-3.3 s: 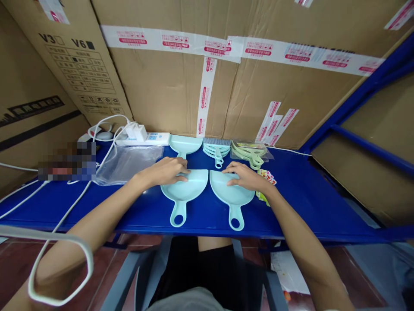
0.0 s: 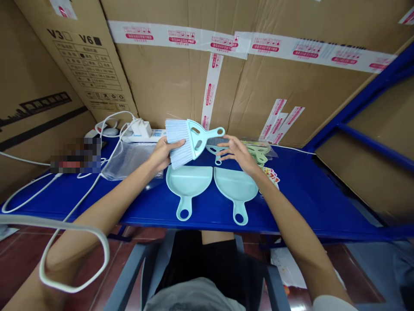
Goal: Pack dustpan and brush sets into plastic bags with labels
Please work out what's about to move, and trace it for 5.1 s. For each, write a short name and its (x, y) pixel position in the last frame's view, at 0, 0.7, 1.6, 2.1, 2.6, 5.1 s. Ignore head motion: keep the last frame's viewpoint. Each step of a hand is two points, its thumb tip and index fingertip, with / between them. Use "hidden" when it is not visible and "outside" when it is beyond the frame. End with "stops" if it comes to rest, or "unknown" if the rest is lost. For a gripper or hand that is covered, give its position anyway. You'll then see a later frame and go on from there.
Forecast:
light blue hand brush: (190, 139) (248, 136) (234, 187) (235, 182) stops
light blue hand brush: (191, 143) (188, 135) (188, 136) (189, 138) (191, 138) (190, 159)
left hand: (187, 143)/(186, 137) (176, 133)/(181, 134) (176, 131)/(180, 133) (179, 134)/(182, 135) (181, 134)/(184, 136) (187, 158)/(198, 153)
right hand: (225, 144)/(218, 140) (273, 128)/(273, 130) (237, 223)/(228, 201) (239, 206)/(230, 195) (243, 223)/(236, 184) (187, 169)/(187, 172)

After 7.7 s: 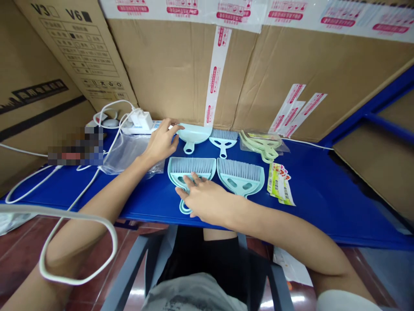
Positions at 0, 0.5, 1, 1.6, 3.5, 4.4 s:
yellow printed label card: (283, 185) (283, 185) (283, 185) (283, 185) outside (207, 152)
yellow printed label card: hidden hidden hidden hidden outside (223, 160)
left hand: (176, 135)/(184, 128) (178, 135)/(185, 129) (182, 137)/(188, 133) (192, 152)/(194, 150) (208, 162)/(211, 162) (203, 150)/(204, 146)
right hand: (194, 210)/(178, 186) (181, 192)/(171, 178) (186, 191)/(176, 183) (223, 155)/(214, 153) (302, 151)/(305, 153) (234, 155)/(232, 152)

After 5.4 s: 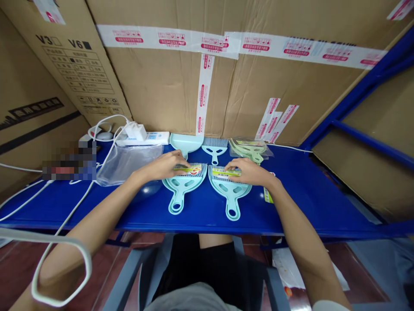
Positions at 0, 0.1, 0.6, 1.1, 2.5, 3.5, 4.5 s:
left hand: (187, 173)/(191, 169) (187, 173)/(192, 170) (188, 174)/(194, 170) (188, 173)/(194, 166) (188, 165)/(191, 161) stops
right hand: (229, 178)/(225, 173) (229, 178)/(224, 173) (228, 178)/(223, 172) (229, 174)/(223, 167) (229, 178)/(222, 169) (234, 161)/(229, 157) (240, 206)/(222, 161)

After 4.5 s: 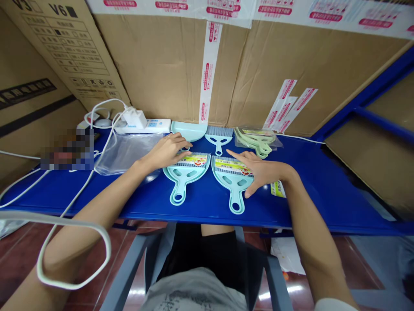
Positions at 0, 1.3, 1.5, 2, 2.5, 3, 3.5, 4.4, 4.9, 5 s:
light blue dustpan: (234, 175) (234, 175) (235, 178) (238, 175) (210, 141) (207, 144) (214, 157) (211, 157) (212, 154) (217, 146)
light blue hand brush: (234, 175) (234, 175) (235, 178) (239, 175) (209, 142) (206, 145) (212, 157) (209, 157) (210, 155) (214, 146)
yellow printed label card: (233, 164) (233, 169) (232, 170) (235, 168) (210, 130) (210, 136) (221, 153) (220, 154) (221, 151) (225, 143)
left hand: (191, 153)/(192, 150) (175, 140)/(180, 137) (176, 140)/(181, 137) (180, 142)/(185, 140) (197, 141)/(205, 147) (189, 155)/(202, 156) (189, 166)/(206, 168) (192, 165)/(206, 161) (193, 149)/(196, 160) (181, 141)/(181, 148)
right hand: (245, 199)/(227, 151) (244, 203)/(239, 187) (229, 218)/(227, 213) (240, 218)/(231, 208) (193, 171)/(199, 168) (232, 118)/(229, 129) (223, 136)/(213, 143) (215, 149)/(211, 141) (218, 147)/(214, 135) (224, 141)/(221, 130)

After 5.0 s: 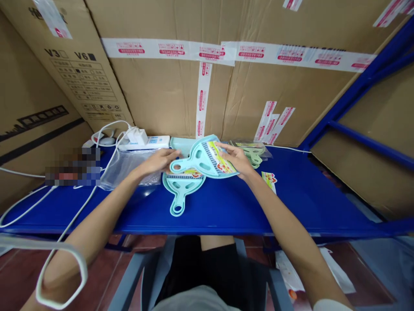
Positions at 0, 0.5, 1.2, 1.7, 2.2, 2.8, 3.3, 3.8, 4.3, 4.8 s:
light blue dustpan: (212, 159) (222, 148) (247, 136) (236, 148) (235, 156) (219, 174) (213, 173) (226, 143) (234, 142) (222, 150)
light blue hand brush: (210, 159) (220, 148) (246, 135) (233, 149) (231, 157) (214, 175) (208, 175) (224, 142) (229, 141) (218, 150)
yellow printed label card: (219, 156) (230, 149) (257, 137) (243, 148) (242, 153) (227, 171) (223, 167) (236, 144) (241, 144) (231, 151)
clear plastic bag: (128, 168) (143, 169) (191, 177) (202, 185) (200, 196) (198, 196) (193, 188) (197, 165) (202, 158) (184, 153)
left hand: (180, 156)/(179, 162) (136, 162)/(131, 155) (207, 162)/(211, 162) (189, 171)/(193, 171) (196, 165)/(199, 168) (208, 166)/(211, 167) (210, 156)/(213, 151) (176, 125)/(185, 139) (165, 143)/(194, 140) (176, 139)/(189, 141)
right hand: (218, 155)/(215, 145) (229, 146)/(228, 137) (256, 134)/(256, 125) (242, 143)/(242, 132) (238, 149)/(235, 137) (219, 163)/(213, 151) (216, 161)/(211, 150) (236, 141)/(237, 129) (244, 140)/(253, 126) (230, 145)/(230, 132)

